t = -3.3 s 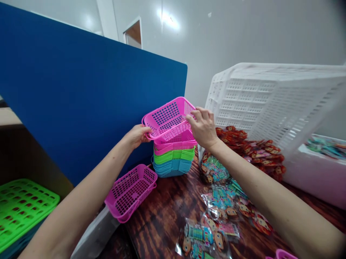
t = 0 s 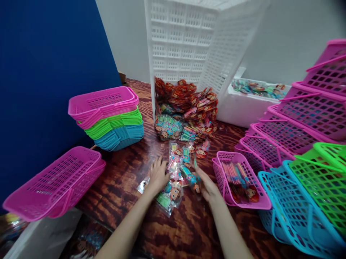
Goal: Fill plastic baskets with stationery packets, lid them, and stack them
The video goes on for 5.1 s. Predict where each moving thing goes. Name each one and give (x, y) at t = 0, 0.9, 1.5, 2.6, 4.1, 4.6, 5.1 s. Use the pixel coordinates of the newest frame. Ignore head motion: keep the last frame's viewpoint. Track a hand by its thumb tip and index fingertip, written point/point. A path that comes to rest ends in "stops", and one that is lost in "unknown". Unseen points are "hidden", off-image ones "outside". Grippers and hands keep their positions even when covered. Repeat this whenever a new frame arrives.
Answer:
bunch of stationery packets: (189, 176) (200, 183) (197, 189) (183, 210) (190, 221) (193, 222) (187, 234)
teal stationery packet with cartoon boy: (159, 196) (150, 194) stops
teal and green stationery packet: (170, 188) (162, 193) stops
left hand: (170, 172)/(168, 163) (174, 167)/(173, 160) (177, 206)/(182, 207) (179, 214)/(178, 209) (173, 215)/(175, 195) (177, 220)/(180, 199) (179, 234)/(189, 209)
right hand: (193, 167)/(189, 165) (202, 186)/(203, 167) (202, 197)/(199, 172) (194, 219)/(191, 214) (201, 233)/(194, 203) (205, 232)/(197, 206) (194, 237)/(184, 224)

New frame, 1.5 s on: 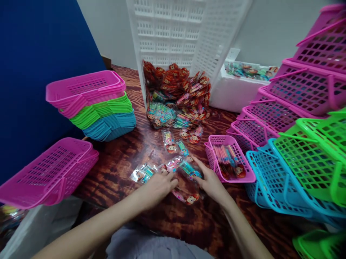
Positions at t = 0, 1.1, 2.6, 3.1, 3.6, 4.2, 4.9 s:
bunch of stationery packets: (189, 170) (176, 188) (183, 197) (186, 198) (180, 208) (173, 214) (180, 214)
pink stationery packet: (174, 163) (174, 163) (174, 163) (174, 163) (174, 163) (175, 165) (173, 151)
left hand: (170, 186)/(176, 187) (172, 192)/(171, 188) (167, 193)/(169, 177) (170, 197)/(173, 180) (173, 209)/(181, 188) (165, 217)/(170, 214) (172, 208)/(173, 206)
right hand: (194, 177)/(191, 155) (186, 195)/(183, 191) (193, 207)/(187, 183) (197, 206)/(190, 186) (187, 210)/(178, 201) (180, 160)/(182, 161) (174, 154)/(179, 146)

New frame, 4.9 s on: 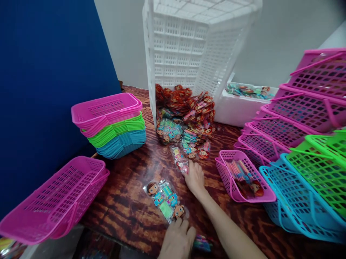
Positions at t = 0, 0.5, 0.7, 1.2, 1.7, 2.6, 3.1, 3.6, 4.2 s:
bunch of stationery packets: (199, 243) (200, 243) (201, 243) (198, 238) (197, 222) (202, 245) (202, 244) (200, 242) (203, 251)
pink stationery packet: (184, 168) (184, 169) (189, 176) (181, 167) (193, 209) (200, 226) (200, 226) (200, 225) (194, 221)
pastel stationery packet with red-haired girl: (204, 151) (204, 151) (204, 151) (204, 151) (204, 151) (201, 167) (200, 180) (201, 185) (207, 191)
left hand: (189, 236)/(190, 233) (191, 234)/(189, 234) (190, 233)/(190, 233) (189, 231)/(189, 228) (192, 212)/(191, 212) (185, 230)/(191, 232) (186, 231)/(193, 232) (188, 233)/(191, 233) (180, 237)/(192, 237)
right hand: (186, 170)/(190, 162) (188, 173)/(190, 171) (183, 166)/(186, 166) (176, 164)/(179, 146) (196, 210)/(192, 211) (206, 176)/(204, 163) (205, 184)/(208, 172) (206, 185)/(206, 178) (207, 224)/(200, 220)

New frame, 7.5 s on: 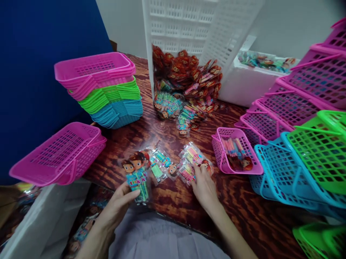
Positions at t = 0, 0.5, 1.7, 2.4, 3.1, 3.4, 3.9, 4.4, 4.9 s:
bunch of stationery packets: (137, 177) (161, 199) (187, 202) (189, 204) (190, 203) (190, 204) (187, 210) (188, 207) (190, 206)
pastel stationery packet with red-haired girl: (197, 158) (197, 159) (193, 156) (194, 157) (204, 167) (197, 171) (185, 193) hidden hidden
teal and green stationery packet: (165, 162) (165, 162) (165, 162) (165, 162) (165, 162) (165, 162) (165, 162) (174, 157) (172, 164)
left hand: (140, 189)/(143, 178) (158, 201)/(166, 197) (177, 196)/(182, 197) (177, 199)/(187, 194) (177, 199)/(185, 195) (178, 198)/(186, 192) (177, 203)/(184, 197) (179, 206)/(182, 195) (177, 208)/(181, 196)
right hand: (194, 180)/(193, 166) (193, 182)/(191, 164) (198, 157)/(198, 151) (199, 164)/(199, 155) (205, 161)/(201, 161) (196, 168)/(197, 163) (187, 193)/(187, 197) (175, 157)/(172, 155) (168, 169)/(158, 172)

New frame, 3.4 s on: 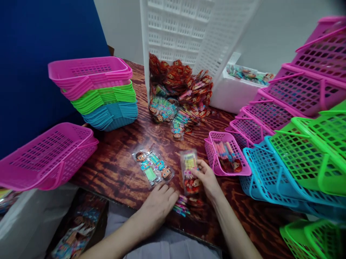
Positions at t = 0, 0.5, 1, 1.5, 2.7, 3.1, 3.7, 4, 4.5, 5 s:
bunch of stationery packets: (183, 206) (180, 212) (181, 210) (183, 209) (175, 197) (178, 192) (177, 185) (177, 182) (173, 184) (173, 185)
pastel stationery packet with red-haired girl: (190, 173) (178, 195) hidden hidden hidden hidden hidden hidden hidden hidden
teal stationery packet with cartoon boy: (146, 166) (146, 166) (146, 166) (150, 168) (170, 177) (174, 177) hidden hidden hidden hidden
teal and green stationery packet: (159, 165) (159, 165) (168, 159) (166, 166) hidden hidden hidden hidden hidden hidden
yellow and pink stationery packet: hidden hidden hidden hidden hidden hidden (191, 114) (171, 135) (169, 152) (170, 160)
left hand: (171, 201)/(179, 195) (170, 206)/(177, 199) (171, 209)/(175, 198) (169, 211)/(174, 199) (166, 199)/(170, 188) (165, 199)/(175, 182) unknown
right hand: (189, 169)/(190, 165) (180, 195)/(180, 199) (169, 159)/(166, 158) (161, 172)/(152, 175) (175, 175)/(165, 171) (178, 145)/(178, 148) (189, 115)/(189, 114) (178, 139)/(176, 133) (169, 154)/(171, 149) (174, 164)/(170, 160)

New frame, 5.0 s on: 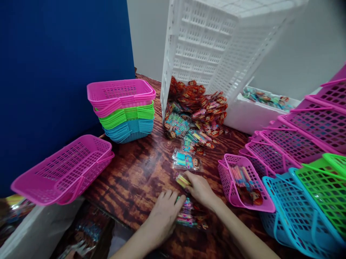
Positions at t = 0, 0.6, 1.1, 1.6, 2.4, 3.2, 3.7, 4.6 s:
bunch of stationery packets: (188, 213) (187, 216) (188, 222) (191, 210) (192, 214) (191, 217) (184, 220) (182, 225)
yellow and pink stationery packet: (184, 182) (183, 193) (188, 200) hidden hidden hidden hidden hidden
yellow and orange stationery packet: (202, 138) (202, 138) (202, 138) (201, 136) (188, 177) (184, 182) (184, 192) (183, 200)
left hand: (173, 219)/(185, 197) (174, 215)/(184, 200) (180, 220)/(185, 205) (172, 207)/(185, 198) (174, 225)/(186, 198) (174, 226)/(188, 200) (164, 230)/(180, 204) (163, 229)/(180, 209)
right hand: (189, 187)/(184, 182) (189, 197)/(183, 191) (188, 203)/(184, 204) (196, 140)/(200, 135) (201, 165)/(199, 158) (191, 190)/(188, 185) (195, 196)/(185, 175) (195, 204)/(188, 203)

